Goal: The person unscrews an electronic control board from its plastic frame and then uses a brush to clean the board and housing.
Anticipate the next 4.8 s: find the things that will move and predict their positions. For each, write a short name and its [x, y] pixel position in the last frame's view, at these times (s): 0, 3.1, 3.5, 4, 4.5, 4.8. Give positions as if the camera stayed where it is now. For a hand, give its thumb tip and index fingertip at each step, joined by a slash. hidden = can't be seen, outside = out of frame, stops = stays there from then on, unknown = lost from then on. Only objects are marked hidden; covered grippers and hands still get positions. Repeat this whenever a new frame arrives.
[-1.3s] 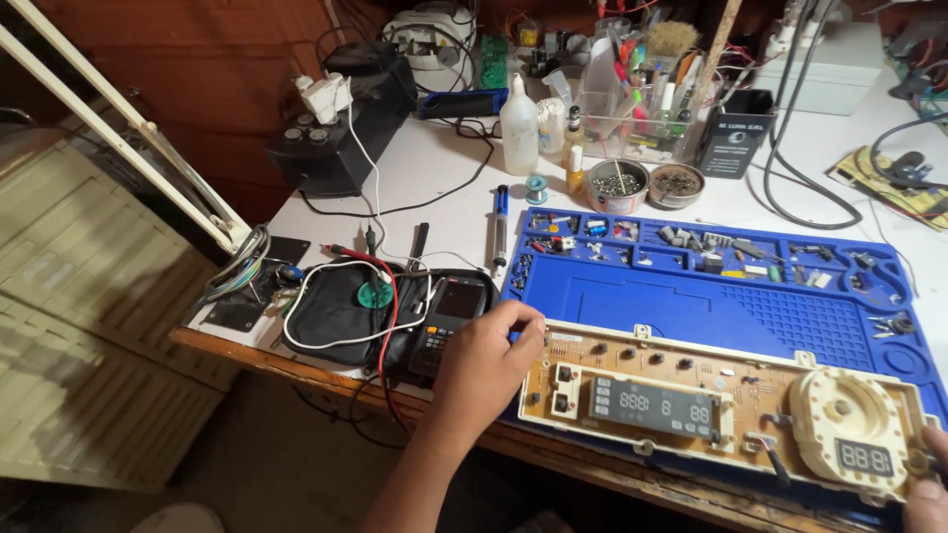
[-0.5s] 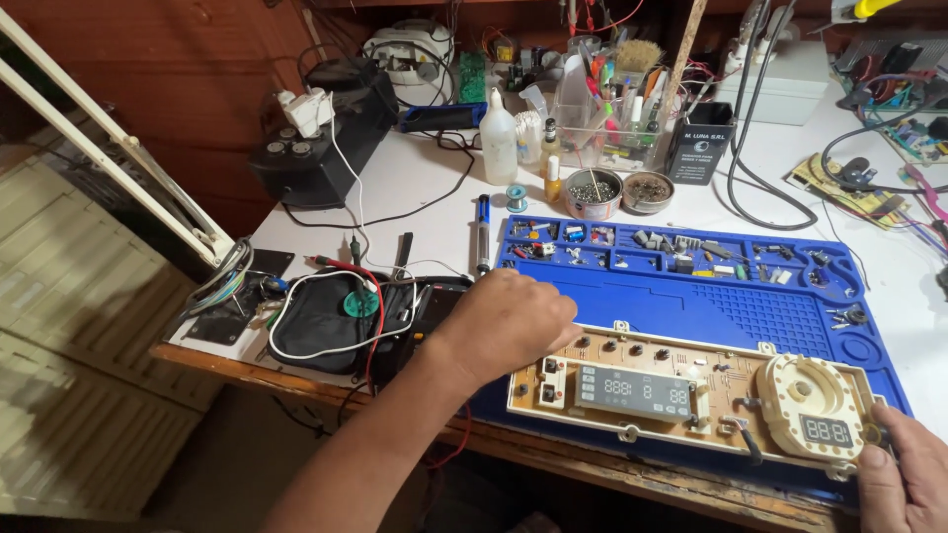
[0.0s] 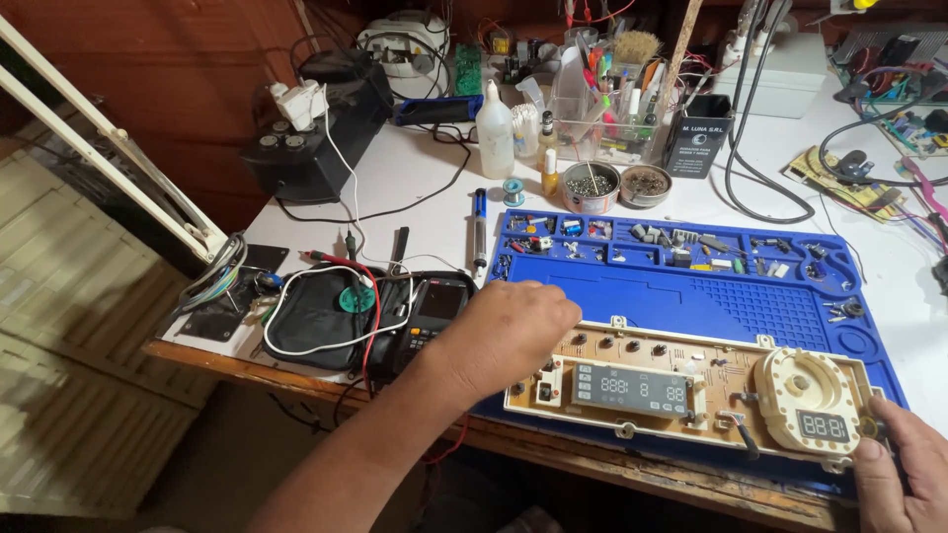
black-handled paintbrush: [631, 61] [635, 125] [550, 312] [586, 357] [653, 303] [648, 320]
left hand: [521, 328]/[548, 338] [414, 326]/[454, 352] [441, 318]/[471, 294] [552, 448]/[509, 323] [552, 441]/[523, 309] [551, 440]/[521, 311]
right hand: [867, 444]/[882, 402] [666, 92]/[652, 97] [645, 372]/[602, 248] [520, 355]/[513, 334] [614, 333]/[641, 343] [619, 334]/[641, 345]

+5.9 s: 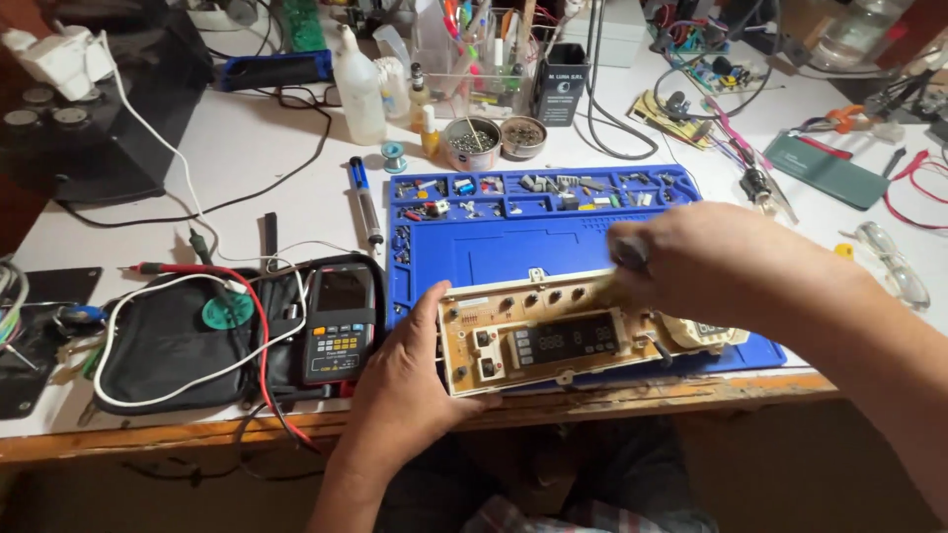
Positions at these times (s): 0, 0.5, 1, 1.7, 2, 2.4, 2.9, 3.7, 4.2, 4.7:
black-handled paintbrush: [630, 259] [674, 302] [627, 368] [590, 375] [492, 306] [516, 293] [504, 284] [521, 319] [512, 377] [638, 242]
left hand: [499, 407]/[444, 284] [493, 407]/[442, 284] [495, 406]/[443, 284] [497, 410]/[443, 286] [496, 410]/[421, 280] [500, 408]/[424, 277] [497, 408]/[424, 285] [500, 414]/[434, 282] stops
right hand: [627, 278]/[653, 268] [653, 320]/[683, 322] [584, 375]/[584, 367] [576, 391]/[573, 371] [471, 338]/[496, 347] [474, 343]/[490, 355] [495, 330]/[459, 335] [500, 333]/[546, 340] [490, 394]/[515, 380] [615, 265]/[670, 278]

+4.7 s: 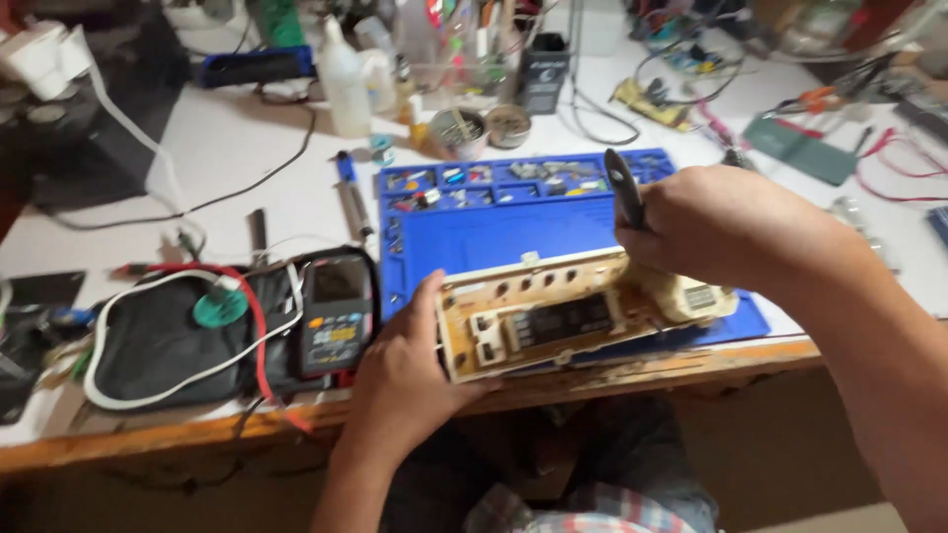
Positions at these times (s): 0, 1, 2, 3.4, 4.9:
black-handled paintbrush: [633, 215] [773, 147] [682, 232] [705, 262] [695, 312]
left hand: [499, 386]/[436, 269] [483, 377]/[440, 272] [500, 382]/[435, 277] stops
right hand: [612, 239]/[666, 249] [735, 164]/[725, 184] [671, 238]/[664, 247] [676, 270]/[675, 286] [663, 315]/[657, 318]

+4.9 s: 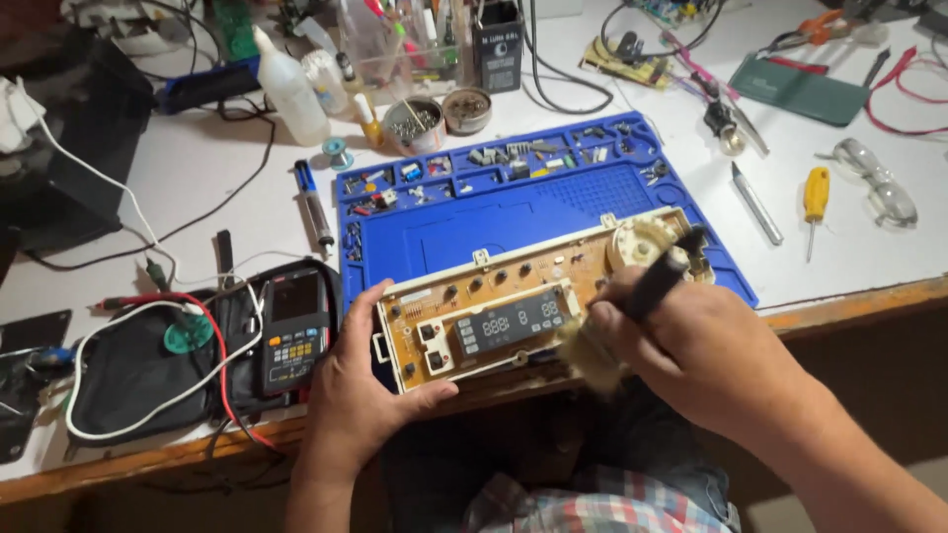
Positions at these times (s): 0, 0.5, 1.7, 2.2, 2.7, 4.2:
black-handled paintbrush: [634, 306] [811, 279] [785, 218] [784, 324] [781, 342] [742, 249]
right hand: [598, 314]/[599, 315] [786, 273]/[767, 286] [751, 221]/[755, 256] [741, 295]/[727, 299] [729, 324]/[723, 309] [701, 247]/[691, 226]

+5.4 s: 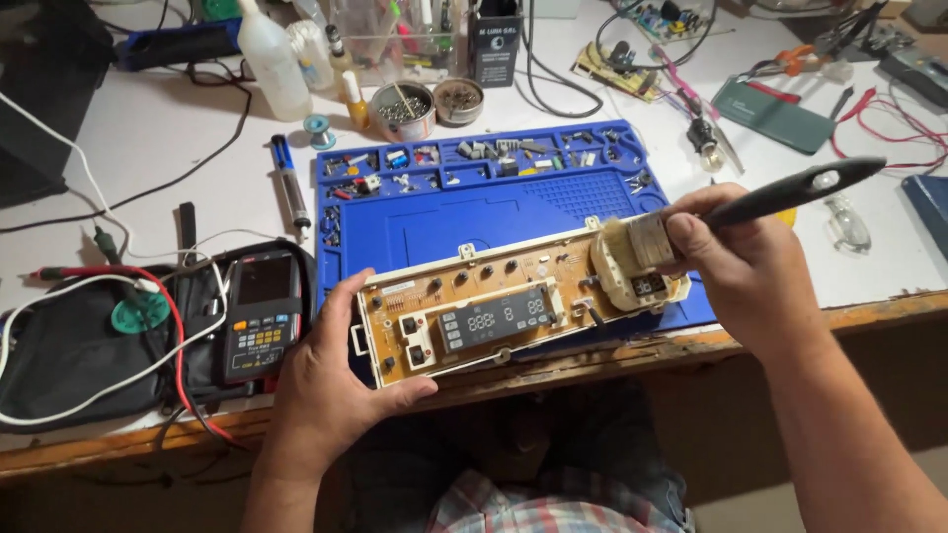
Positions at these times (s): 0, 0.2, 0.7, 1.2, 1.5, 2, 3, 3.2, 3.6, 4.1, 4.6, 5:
black-handled paintbrush: [733, 212] [705, 251] [709, 249] [747, 192] [734, 167] [673, 156] [744, 183] [713, 188] [700, 189] [753, 237] [671, 398] [586, 408]
right hand: [676, 223]/[672, 222] [669, 243]/[665, 227] [667, 250]/[660, 237] [700, 193]/[693, 196] [683, 189]/[678, 202] [648, 169]/[656, 185] [710, 235]/[706, 227] [677, 221]/[668, 224] [668, 218]/[658, 224] [722, 246]/[714, 252] [636, 371]/[627, 356] [541, 402]/[528, 380]

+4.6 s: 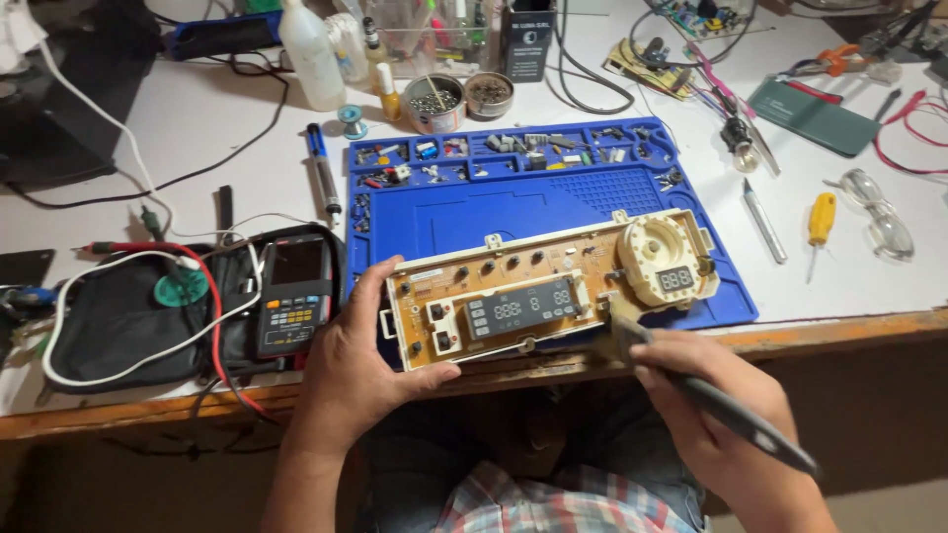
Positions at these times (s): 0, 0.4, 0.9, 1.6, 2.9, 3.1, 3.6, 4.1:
black-handled paintbrush: [701, 392] [613, 397] [638, 262] [575, 235] [455, 312] [578, 229] [472, 384] [553, 302]
left hand: [455, 372]/[394, 261] [459, 371]/[394, 258] [460, 374]/[393, 258] [459, 376]/[397, 259] [455, 373]/[377, 244] [458, 376]/[379, 246] [453, 373]/[375, 246] [460, 386]/[381, 251]
right hand: [664, 364]/[656, 348] [567, 389]/[556, 368] [600, 263]/[587, 245] [552, 254]/[535, 248] [424, 329]/[411, 321] [545, 250]/[535, 255] [436, 403]/[432, 394] [506, 339]/[491, 326]

